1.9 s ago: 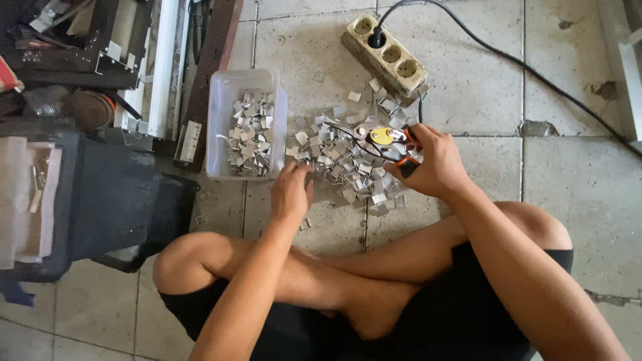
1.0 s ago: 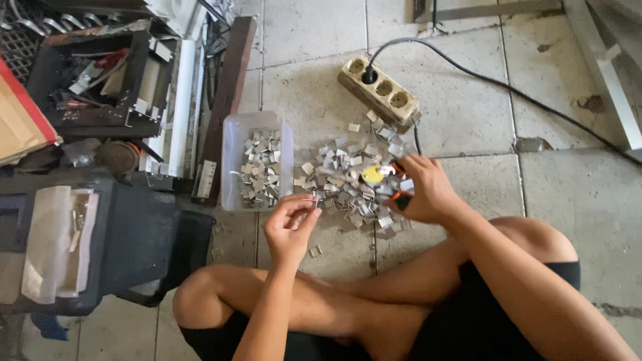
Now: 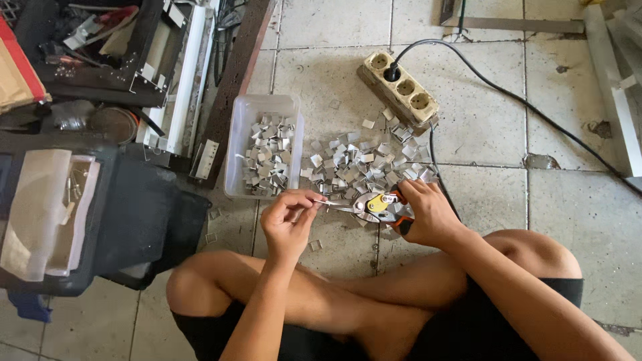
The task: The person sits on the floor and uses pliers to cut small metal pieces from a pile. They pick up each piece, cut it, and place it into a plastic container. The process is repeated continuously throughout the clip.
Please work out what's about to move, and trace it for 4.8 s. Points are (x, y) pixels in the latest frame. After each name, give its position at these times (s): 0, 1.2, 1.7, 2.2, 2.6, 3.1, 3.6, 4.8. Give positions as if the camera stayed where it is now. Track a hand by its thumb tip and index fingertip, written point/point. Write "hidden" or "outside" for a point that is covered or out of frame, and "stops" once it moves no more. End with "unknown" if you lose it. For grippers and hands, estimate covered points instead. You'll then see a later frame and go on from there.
yellow and orange cutting pliers: (377, 207) (378, 206) (386, 191) (392, 168) (378, 177) (381, 187) (377, 188) (387, 193)
small metal piece: (323, 202) (321, 203) (299, 182) hidden hidden hidden hidden hidden
small metal piece: hidden hidden hidden hidden (348, 211) (322, 183) (321, 185) (329, 198)
left hand: (321, 201)/(311, 207) (317, 203)/(312, 206) (289, 182)/(290, 183) (355, 214)/(348, 213) (346, 221)/(347, 208) (321, 190)/(318, 180) (321, 188)/(315, 180) (325, 199)/(319, 195)
right hand: (393, 228)/(403, 203) (395, 218)/(408, 198) (408, 203)/(413, 194) (419, 192)/(422, 162) (404, 205)/(408, 188) (394, 212)/(406, 182) (387, 212)/(398, 171) (406, 195)/(410, 185)

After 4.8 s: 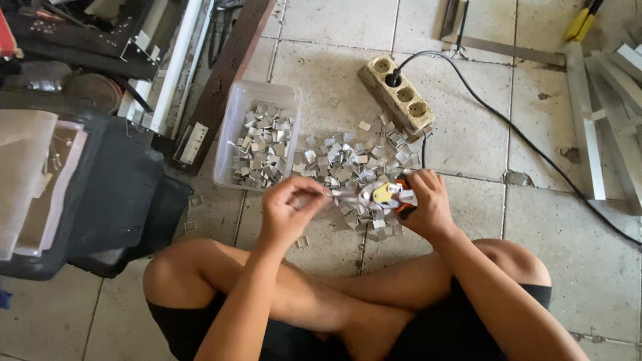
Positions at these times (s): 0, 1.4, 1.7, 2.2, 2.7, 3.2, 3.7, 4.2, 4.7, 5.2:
yellow and orange cutting pliers: (382, 196) (400, 164) (393, 169) (388, 175) (376, 198) (375, 203) (376, 204) (382, 194) (382, 187) (401, 169)
small metal piece: hidden hidden (318, 179) (318, 175) (322, 197) (326, 200) (329, 205) (319, 194) (296, 175) hidden
left hand: (327, 196)/(323, 191) (311, 198)/(311, 177) (313, 185)/(315, 180) (318, 175)/(319, 173) (323, 201)/(319, 177) (320, 203)/(317, 186) (323, 208)/(321, 189) (315, 197)/(313, 185) (296, 176)/(288, 168) (313, 203)/(314, 194)
right hand: (400, 199)/(406, 190) (405, 191)/(423, 162) (403, 197)/(418, 165) (402, 202)/(415, 170) (384, 218)/(392, 183) (383, 221)/(393, 187) (385, 220)/(389, 191) (385, 212)/(400, 190) (386, 208)/(404, 181) (396, 197)/(420, 170)

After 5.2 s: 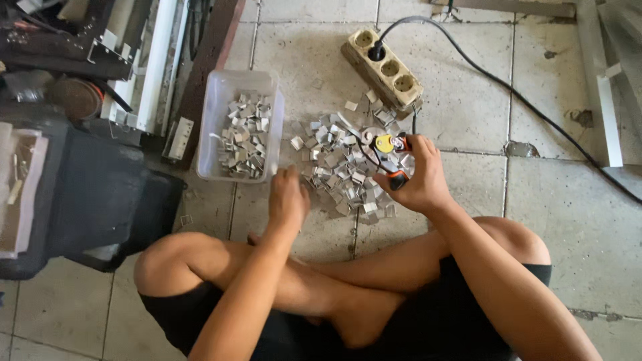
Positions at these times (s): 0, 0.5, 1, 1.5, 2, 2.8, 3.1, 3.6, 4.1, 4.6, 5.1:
yellow and orange cutting pliers: (381, 148) (375, 152) (372, 157) (374, 158) (370, 159) (357, 183) (360, 188) (361, 185) (362, 173) (379, 149) (373, 156)
small metal piece: hidden (311, 184) (308, 188) (307, 186) (303, 183) (301, 177) (302, 184) (306, 186) (297, 178) hidden hidden
left hand: (300, 191)/(300, 182) (312, 193)/(307, 188) (309, 195)/(311, 186) (305, 189)/(305, 183) (305, 183)/(303, 181) (290, 177)/(295, 173) (293, 181)/(298, 179) (297, 182)/(301, 181) (289, 175)/(294, 174) (302, 173)/(304, 168) (313, 187)/(308, 184)
right hand: (378, 179)/(402, 148) (373, 185)/(396, 152) (373, 189)/(395, 154) (371, 188)/(395, 156) (370, 189)/(389, 154) (360, 204)/(374, 168) (366, 202)/(382, 180) (369, 199)/(376, 170) (375, 190)/(385, 168) (384, 176)/(406, 146) (385, 186)/(400, 151)

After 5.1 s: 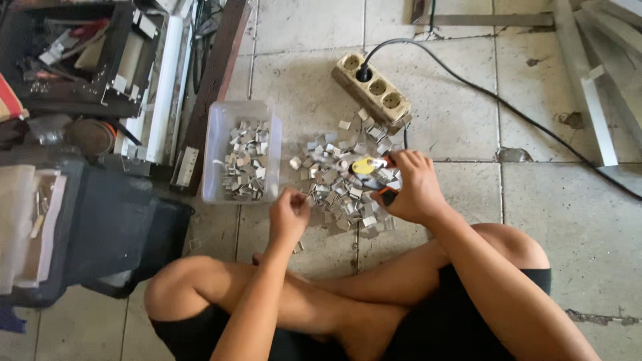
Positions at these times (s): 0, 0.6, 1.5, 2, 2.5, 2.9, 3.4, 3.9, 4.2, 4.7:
yellow and orange cutting pliers: (364, 170) (353, 193) (357, 198) (362, 177) (361, 176) (360, 177) (357, 185) (357, 198) stops
small metal piece: (310, 198) (298, 194) (295, 202) hidden hidden hidden hidden hidden hidden hidden
small metal piece: hidden hidden hidden hidden (311, 196) (305, 191) (305, 189) (299, 197) (298, 200) (295, 202)
left hand: (311, 204)/(306, 201) (294, 199)/(282, 178) (292, 205)/(274, 182) (217, 175)/(215, 166) (312, 203)/(309, 198) (307, 196)/(305, 195) (300, 190)/(295, 184) (292, 197)/(293, 200) (293, 203)/(293, 204) (291, 202)/(292, 202)
right hand: (377, 199)/(389, 165) (371, 214)/(372, 177) (376, 203)/(376, 188) (379, 197)/(386, 169) (382, 197)/(388, 167) (383, 203)/(387, 167) (378, 211)/(381, 172) (379, 211)/(379, 189) stops

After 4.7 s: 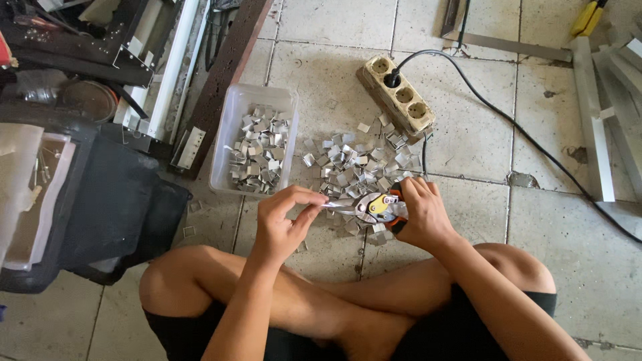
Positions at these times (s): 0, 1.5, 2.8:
small metal piece: hidden (309, 210) (327, 223)
left hand: (324, 203)/(327, 203) (310, 214)/(307, 208) (319, 225)/(320, 222)
right hand: (393, 221)/(400, 199) (387, 229)/(395, 195) (379, 231)/(388, 200)

